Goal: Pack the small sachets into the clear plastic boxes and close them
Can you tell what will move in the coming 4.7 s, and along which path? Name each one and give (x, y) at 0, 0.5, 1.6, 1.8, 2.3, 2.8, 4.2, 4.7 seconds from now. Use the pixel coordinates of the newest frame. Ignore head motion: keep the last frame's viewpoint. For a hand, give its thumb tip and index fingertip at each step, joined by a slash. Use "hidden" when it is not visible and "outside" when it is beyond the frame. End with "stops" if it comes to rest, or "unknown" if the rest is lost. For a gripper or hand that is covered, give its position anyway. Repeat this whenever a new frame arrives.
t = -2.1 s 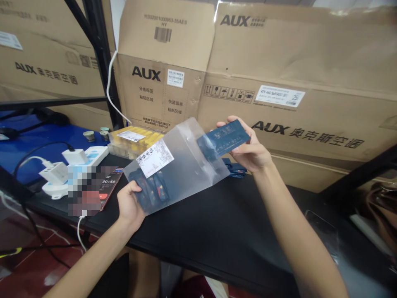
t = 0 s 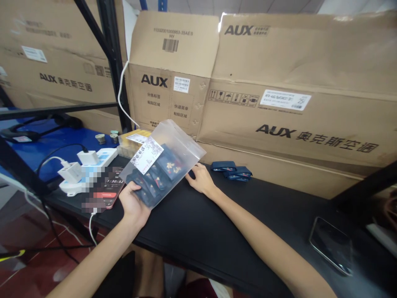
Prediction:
clear plastic box with white label for blue sachets: (161, 164) (165, 166) (179, 173) (165, 164) (167, 167) (168, 167) (179, 174) (180, 176)
dark blue sachet: hidden (193, 175) (180, 180) (169, 172) (172, 174) (174, 175) (181, 183) (181, 185)
dark blue sachet: (223, 166) (223, 166) (223, 166) (223, 166) (219, 165) (194, 183) (194, 175) (193, 180)
left hand: (142, 184)/(144, 173) (144, 184)/(145, 177) (149, 188)/(150, 181) (146, 185)/(147, 178) (147, 186)/(147, 180) (147, 186)/(147, 180) (151, 188)/(153, 181) (152, 187)/(154, 180)

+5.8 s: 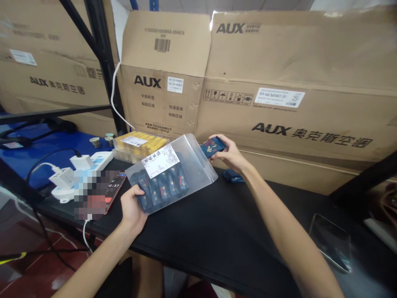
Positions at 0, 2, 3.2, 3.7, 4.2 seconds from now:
clear plastic box with white label for blue sachets: (170, 174) (170, 172) (178, 177) (181, 181) (185, 184)
dark blue sachet: (181, 178) (181, 177) (185, 186) (190, 188) (192, 194)
dark blue sachet: (211, 148) (178, 159) hidden hidden hidden
dark blue sachet: hidden (233, 163) (213, 167) (207, 180) (207, 190)
left hand: (145, 190)/(147, 182) (145, 191)/(146, 183) (146, 193)/(148, 185) (149, 193)/(148, 188) (149, 194)/(148, 190)
right hand: (210, 158)/(208, 141) (235, 171)/(229, 161) (212, 189)/(199, 168) (206, 188)/(204, 177) (203, 190)/(193, 174)

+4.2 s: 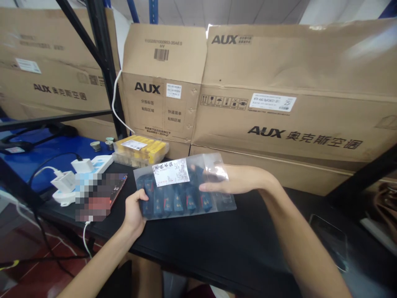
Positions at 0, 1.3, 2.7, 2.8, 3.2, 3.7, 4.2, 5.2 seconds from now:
clear plastic box with white label for blue sachets: (183, 186) (168, 175) (176, 178) (175, 177) (174, 178) (175, 177) (175, 178) (174, 175)
dark blue sachet: (190, 196) (180, 177) hidden hidden hidden hidden hidden hidden
dark blue sachet: (205, 192) (187, 172) (191, 182) (191, 182) (190, 183) (191, 179) stops
dark blue sachet: hidden (228, 175) (234, 143) (230, 146) (210, 161) (219, 158) (212, 160) (196, 164)
left hand: (148, 196)/(147, 193) (144, 192)/(144, 186) (146, 194)/(148, 187) (145, 194)/(147, 186) (145, 194)/(148, 184) (145, 193)/(146, 186) (146, 193)/(147, 188) (144, 192)/(145, 183)
right hand: (200, 191)/(190, 176) (234, 183)/(227, 175) (228, 161)/(227, 131) (226, 162)/(221, 130) (211, 179)/(205, 149) (223, 169)/(220, 152) (214, 174)/(208, 156) (201, 152)/(196, 151)

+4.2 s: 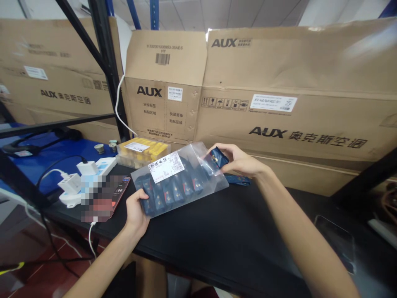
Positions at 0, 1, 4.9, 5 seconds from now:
dark blue sachet: (214, 161) (199, 165) hidden hidden
left hand: (149, 195)/(150, 189) (147, 193)/(148, 184) (157, 197)/(156, 189) (161, 198)/(159, 189)
right hand: (216, 175)/(210, 158) (203, 153)/(198, 153) (195, 168)/(191, 159) (198, 167)/(193, 159)

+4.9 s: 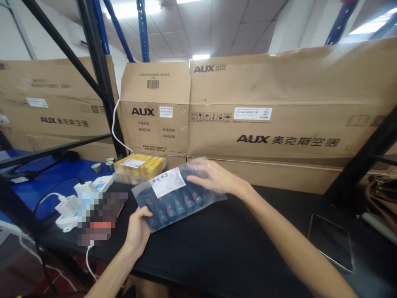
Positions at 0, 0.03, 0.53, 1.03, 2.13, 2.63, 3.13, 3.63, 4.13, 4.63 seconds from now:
clear plastic box with white label for blue sachets: (176, 195) (177, 194) (218, 198) (218, 203) (185, 204) (176, 206) (177, 206) (178, 209) (175, 211) (179, 212)
left hand: (154, 212)/(153, 204) (158, 213)/(156, 203) (179, 231)/(172, 195) (207, 198)/(201, 170) (172, 199)/(158, 176) (161, 186)/(163, 181) (162, 184)/(161, 173) (163, 186)/(159, 172) (159, 181)/(163, 176) (188, 173)/(189, 177)
right hand: (188, 179)/(184, 171) (190, 178)/(186, 170) (216, 190)/(209, 181) (210, 185)/(207, 186) (211, 183)/(197, 163) (200, 179)/(200, 175) (199, 179)/(198, 173) (200, 178)/(190, 166) (196, 180)/(189, 176) (196, 180)/(192, 175)

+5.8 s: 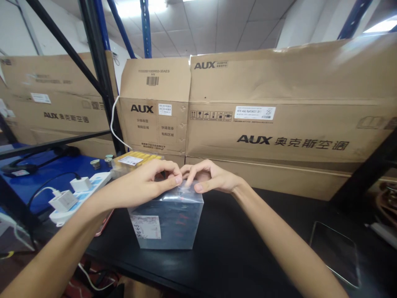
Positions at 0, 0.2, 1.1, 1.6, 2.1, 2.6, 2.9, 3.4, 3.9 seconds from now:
clear plastic box with white label for blue sachets: (166, 215) (166, 215) (168, 214) (167, 214) (168, 214) (172, 209) (175, 207) (178, 153) (129, 154)
left hand: (187, 179)/(178, 189) (186, 179)/(177, 189) (177, 165)/(172, 165) (155, 181)/(154, 177) (146, 189)/(146, 175) (154, 201)/(162, 201) (155, 202)/(162, 199) (142, 201)/(144, 202) (170, 219)/(162, 232)
right hand: (195, 192)/(188, 186) (195, 193)/(188, 188) (192, 186)/(187, 176) (190, 181)/(181, 180) (182, 206)/(174, 179) (178, 177)/(185, 181) (178, 186)/(180, 166) (195, 147)/(201, 153) (144, 164)/(150, 161)

